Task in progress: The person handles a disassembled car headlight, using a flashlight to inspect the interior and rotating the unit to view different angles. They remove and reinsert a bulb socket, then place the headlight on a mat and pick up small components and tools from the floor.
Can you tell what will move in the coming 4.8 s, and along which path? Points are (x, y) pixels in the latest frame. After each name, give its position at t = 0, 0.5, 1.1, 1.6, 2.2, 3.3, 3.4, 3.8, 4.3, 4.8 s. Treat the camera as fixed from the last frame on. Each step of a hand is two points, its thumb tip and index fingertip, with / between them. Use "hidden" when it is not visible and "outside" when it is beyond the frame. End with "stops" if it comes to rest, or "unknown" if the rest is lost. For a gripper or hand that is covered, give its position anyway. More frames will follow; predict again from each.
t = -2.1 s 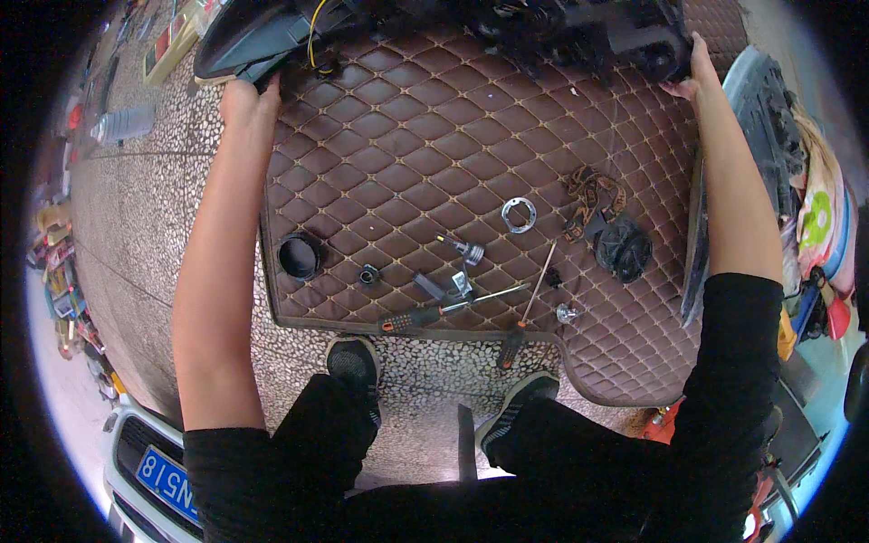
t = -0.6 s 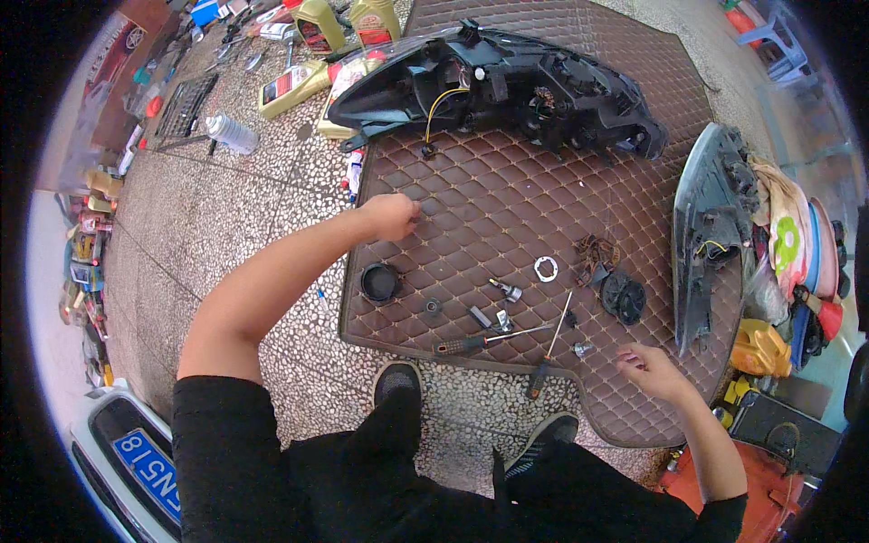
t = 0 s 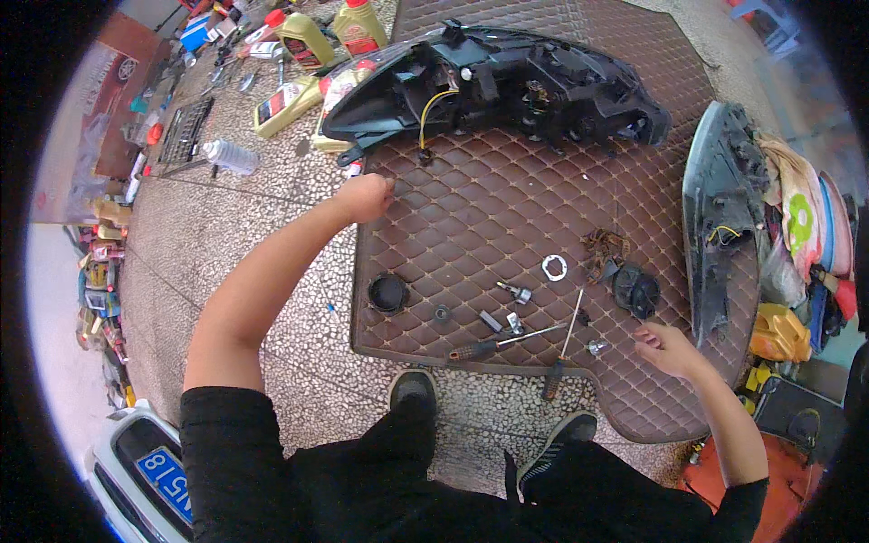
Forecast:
black car headlight assembly: (500, 86) (500, 86) (500, 86) (491, 84) (489, 81) (482, 118) (485, 118) (496, 127) stops
tiny metal screw: hidden hidden hidden hidden hidden hidden hidden hidden (507, 334) (501, 281)
left hand: (389, 202)/(381, 195) (352, 192)/(354, 186) (335, 116)/(315, 108) (349, 118)/(334, 132) (346, 120)/(338, 128) (356, 180)/(353, 191) (357, 184)/(353, 194) (372, 208)/(363, 218) (375, 210)/(364, 217) (367, 197)/(363, 211)
right hand: (637, 350)/(639, 335) (641, 344)/(641, 333) (635, 338)/(638, 326) (628, 344)/(629, 332) (615, 339)/(621, 331) (473, 255)/(475, 246) (472, 255)/(475, 248) (471, 266)/(472, 261) (510, 335)/(503, 304) (504, 273)/(505, 264)

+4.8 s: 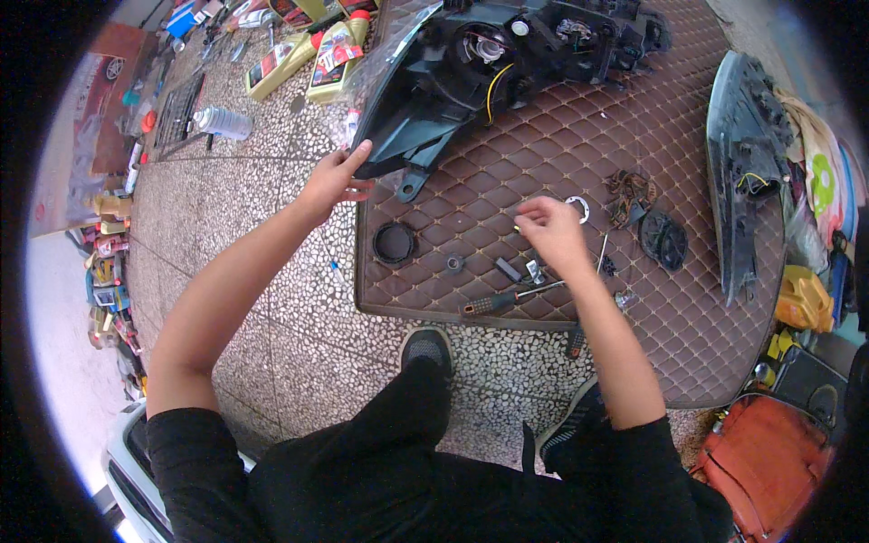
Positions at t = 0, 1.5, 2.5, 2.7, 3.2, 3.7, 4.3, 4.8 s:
black car headlight assembly: (498, 65) (521, 60) stops
left hand: (366, 142)/(364, 161) (380, 222)/(371, 220) (348, 210)/(344, 209) (354, 201)/(350, 204) (332, 375)/(338, 373) outside (129, 484)/(135, 488) (53, 343)/(58, 350)
right hand: (521, 218)/(522, 208) (501, 240)/(497, 230) (526, 203)/(527, 200) (586, 231)/(577, 218) outside/(636, 536) unknown

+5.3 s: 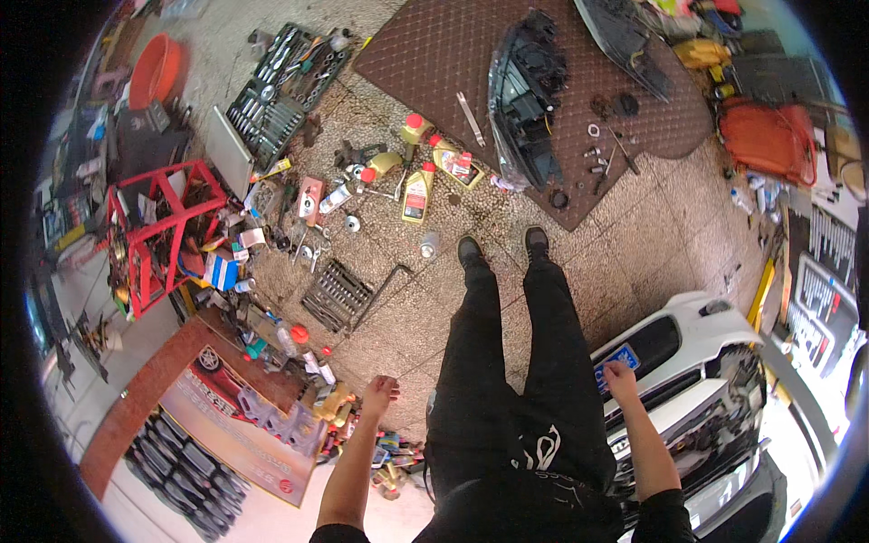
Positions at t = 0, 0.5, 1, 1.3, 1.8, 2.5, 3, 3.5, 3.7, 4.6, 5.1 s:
left hand: (392, 378)/(395, 380) (395, 355)/(397, 357) (401, 374)/(400, 376) (453, 367)/(448, 362) (439, 358)/(426, 346) (415, 380)/(405, 375) (494, 290)/(487, 286) (514, 279)/(513, 279) (517, 278)/(516, 277) (515, 276)/(515, 274) (527, 285)/(533, 269)
right hand: (605, 368)/(604, 366) (556, 385)/(556, 381) (559, 372)/(560, 368) (548, 359)/(550, 352) (535, 375)/(544, 374) (496, 405)/(503, 405) (494, 336)/(498, 339) (517, 283)/(517, 285) (520, 281)/(519, 283) (517, 280)/(516, 281) (555, 223)/(558, 222)

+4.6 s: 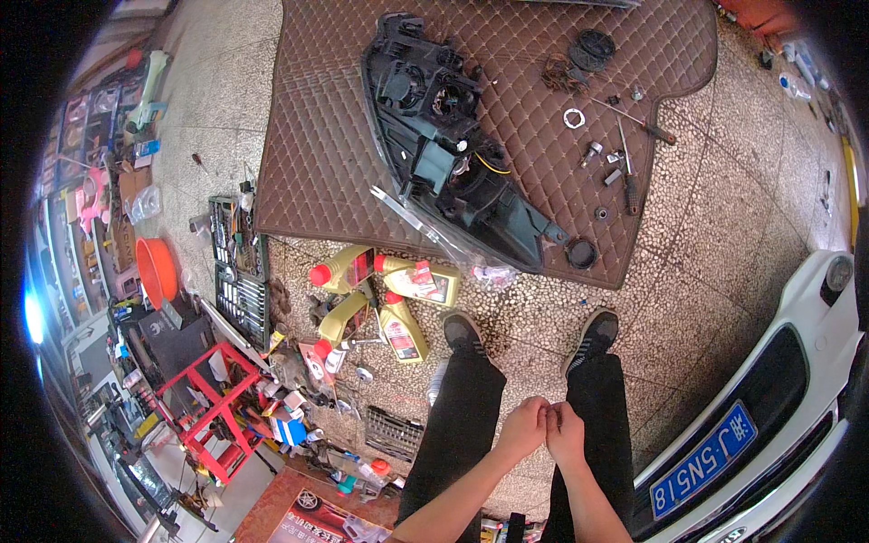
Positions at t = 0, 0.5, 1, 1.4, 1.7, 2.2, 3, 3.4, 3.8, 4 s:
small round black bulb socket: (602, 213) (602, 213) (602, 213) (602, 213) (602, 213) (602, 213) (604, 209) (541, 203) (483, 213) (474, 246)
left hand: (543, 410)/(545, 404) (528, 469)/(538, 438) (511, 424)/(517, 397) (512, 429)/(518, 401) (509, 438)/(516, 406) (507, 434)/(515, 401) (514, 436)/(521, 404) (482, 416)/(485, 388) (434, 228)/(455, 227) (453, 242)/(463, 227)
right hand: (549, 412)/(551, 411) (575, 317)/(580, 312) (585, 252)/(587, 245) (591, 250)/(590, 240) (603, 250)/(600, 235) (614, 235)/(613, 226) (608, 218)/(609, 199) (549, 209)/(544, 190) (482, 226)/(489, 198) (473, 262)/(479, 228)

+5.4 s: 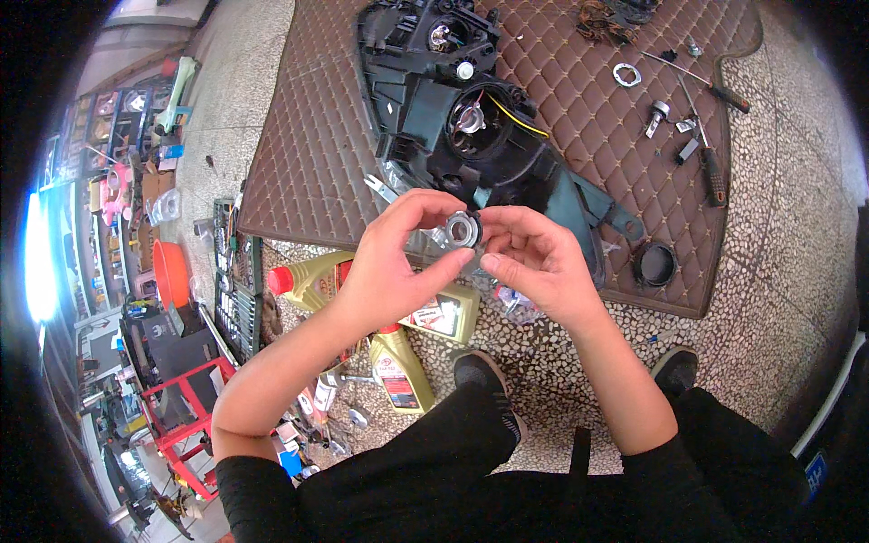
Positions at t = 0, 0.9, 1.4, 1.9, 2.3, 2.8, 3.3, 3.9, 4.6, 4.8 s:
small round black bulb socket: (463, 229) (471, 239) (475, 248) (479, 251) (482, 235) (474, 236) (469, 230) (463, 232) (470, 189) (483, 163)
left hand: (463, 252)/(458, 213) (458, 254)/(459, 229) (459, 260)/(458, 235) (454, 260)/(463, 235) (451, 239)/(465, 213) (457, 246)/(464, 221) (451, 243)/(455, 220) (449, 243)/(447, 223) (458, 202)/(453, 177) (445, 171)/(443, 131)
right hand: (488, 263)/(480, 222) (485, 259)/(480, 227) (487, 265)/(478, 227) (496, 264)/(488, 220) (489, 263)/(498, 209) (486, 260)/(490, 209) (488, 251)/(493, 209) (473, 236)/(479, 219) (475, 215)/(486, 177) (485, 184)/(501, 151)

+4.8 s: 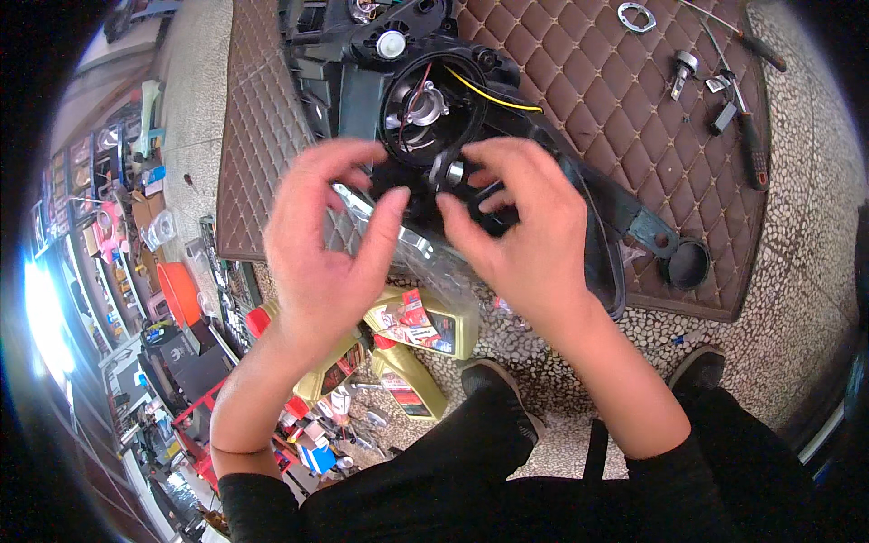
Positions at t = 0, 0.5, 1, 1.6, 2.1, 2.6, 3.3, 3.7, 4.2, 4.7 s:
small round black bulb socket: (449, 172) (431, 111) (433, 111) (435, 113) (443, 111) (442, 104) (462, 105) (449, 101) (437, 107) (438, 108)
left hand: (395, 200)/(376, 147) (396, 120)/(369, 43) (394, 118)/(371, 45) (385, 129)/(374, 46) (387, 129)/(374, 48) (386, 125)/(379, 43) (387, 122)/(378, 36) (384, 120)/(378, 37) (393, 117)/(393, 39) (390, 119)/(392, 40)
right hand: (457, 200)/(472, 152) (441, 134)/(453, 105) (440, 137)/(451, 105) (435, 131)/(447, 100) (450, 125)/(452, 93) (447, 116)/(453, 85) (464, 131)/(475, 89) (445, 125)/(461, 92) (433, 127)/(447, 97) (433, 127)/(448, 95)

